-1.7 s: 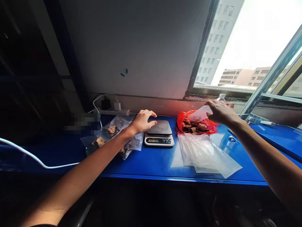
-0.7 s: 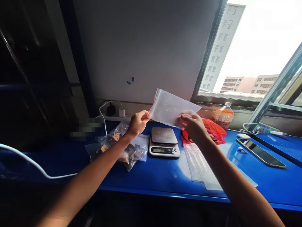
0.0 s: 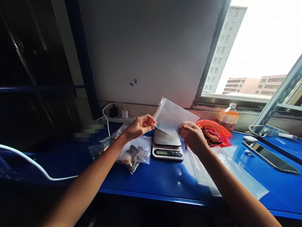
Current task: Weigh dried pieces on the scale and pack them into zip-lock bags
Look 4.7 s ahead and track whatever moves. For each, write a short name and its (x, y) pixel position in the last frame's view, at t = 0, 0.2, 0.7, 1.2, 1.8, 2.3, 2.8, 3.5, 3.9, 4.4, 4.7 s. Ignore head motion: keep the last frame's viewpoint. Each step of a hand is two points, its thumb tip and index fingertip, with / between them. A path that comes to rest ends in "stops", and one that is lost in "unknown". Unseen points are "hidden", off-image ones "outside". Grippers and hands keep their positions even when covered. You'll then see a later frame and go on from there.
clear empty zip-lock bag: (174, 118) (172, 124) (170, 170) (162, 171) (162, 161) (163, 179) (166, 176) (165, 173) (164, 168) (153, 157) (151, 154)
left hand: (156, 128)/(155, 124) (155, 127)/(155, 126) (153, 141)/(153, 143) (148, 137)/(147, 141) (153, 133)/(157, 132) (161, 143)/(163, 140) (167, 141)/(166, 139) (166, 140)/(165, 141) (162, 135)/(162, 138) (154, 126)/(153, 129) (150, 124)/(149, 126)
right hand: (182, 126)/(185, 126) (184, 123)/(185, 125) (176, 135)/(175, 137) (174, 134)/(178, 142) (175, 138)/(173, 132) (168, 146)/(163, 138) (169, 142)/(168, 136) (167, 142)/(167, 136) (166, 139)/(165, 141) (171, 137)/(169, 138) (174, 137)/(171, 137)

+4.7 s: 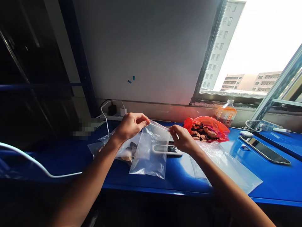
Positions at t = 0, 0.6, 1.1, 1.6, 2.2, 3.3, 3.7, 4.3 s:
clear empty zip-lock bag: (151, 151) (192, 135) (223, 166) stops
clear zip-lock bag for dark dried pieces: (130, 149) (130, 149) (130, 149) (130, 149) (139, 149) (139, 166) (133, 172) (131, 170)
left hand: (150, 121)/(149, 123) (148, 118)/(146, 122) (141, 135)/(144, 133) (141, 136)/(143, 135) (140, 136)/(142, 136) (163, 142)/(163, 142) (164, 143)/(165, 142) (162, 141)/(162, 140)
right hand: (174, 133)/(170, 134) (201, 115)/(200, 117) (222, 140)/(227, 137) (172, 127)/(174, 119) (166, 135)/(166, 129) (164, 142)/(164, 136) (164, 140)/(165, 136) (163, 138)/(165, 135)

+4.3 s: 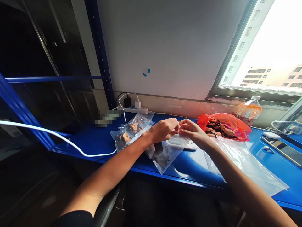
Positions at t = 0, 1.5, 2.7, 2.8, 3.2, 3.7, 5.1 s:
clear zip-lock bag for dark dried pieces: (166, 151) (169, 150) (185, 150) (180, 149) (179, 131) (225, 116) (231, 125)
left hand: (176, 133)/(177, 133) (176, 132)/(177, 133) (171, 127)/(173, 125) (170, 126)/(172, 124) (170, 116)/(170, 114) (212, 102)/(229, 97) (202, 120)/(212, 115)
right hand: (179, 130)/(180, 128) (178, 134)/(180, 137) (193, 120)/(194, 124) (191, 121)/(192, 124) (191, 125)/(192, 122) (230, 140)/(220, 143) (233, 142)/(236, 138)

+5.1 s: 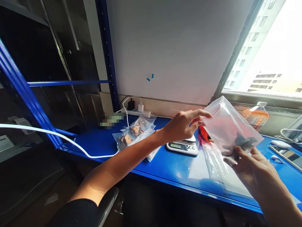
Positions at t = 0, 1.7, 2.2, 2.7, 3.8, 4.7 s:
clear zip-lock bag for dark dried pieces: (230, 130) (227, 120) (229, 113) (203, 111) (187, 125) (181, 160)
left hand: (201, 123)/(211, 120) (161, 120)/(166, 120) (167, 118)/(172, 118) (181, 127)/(180, 126) (168, 120)/(170, 115) (176, 133)/(180, 125)
right hand: (234, 147)/(238, 144) (228, 115)/(236, 112) (233, 108)/(240, 105) (211, 105)/(212, 112) (211, 114)/(211, 118) (179, 134)/(177, 125)

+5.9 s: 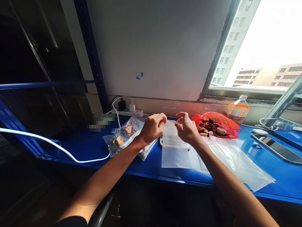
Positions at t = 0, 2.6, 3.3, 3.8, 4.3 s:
clear zip-lock bag for dark dried pieces: (176, 145) (231, 160) stops
clear zip-lock bag for light brown dried pieces: (146, 149) (146, 149) (143, 143) (161, 143) (160, 148)
left hand: (164, 121)/(166, 124) (146, 133)/(147, 131) (145, 129)/(146, 129) (162, 128)/(164, 128) (167, 131)/(168, 133)

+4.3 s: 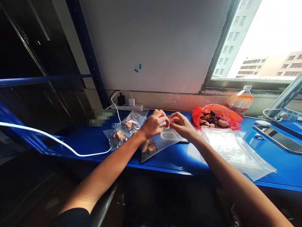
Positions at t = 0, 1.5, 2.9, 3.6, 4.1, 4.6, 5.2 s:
clear zip-lock bag for light brown dried pieces: (158, 141) (158, 146) hidden (220, 105) (224, 101) (243, 97) (186, 106)
left hand: (167, 125)/(168, 126) (162, 114)/(158, 114) (189, 115)/(200, 110) (162, 118)/(169, 112) (161, 118)/(168, 116) (173, 121)/(176, 120) (169, 108)/(168, 112)
right hand: (170, 126)/(171, 120) (173, 119)/(180, 129) unknown

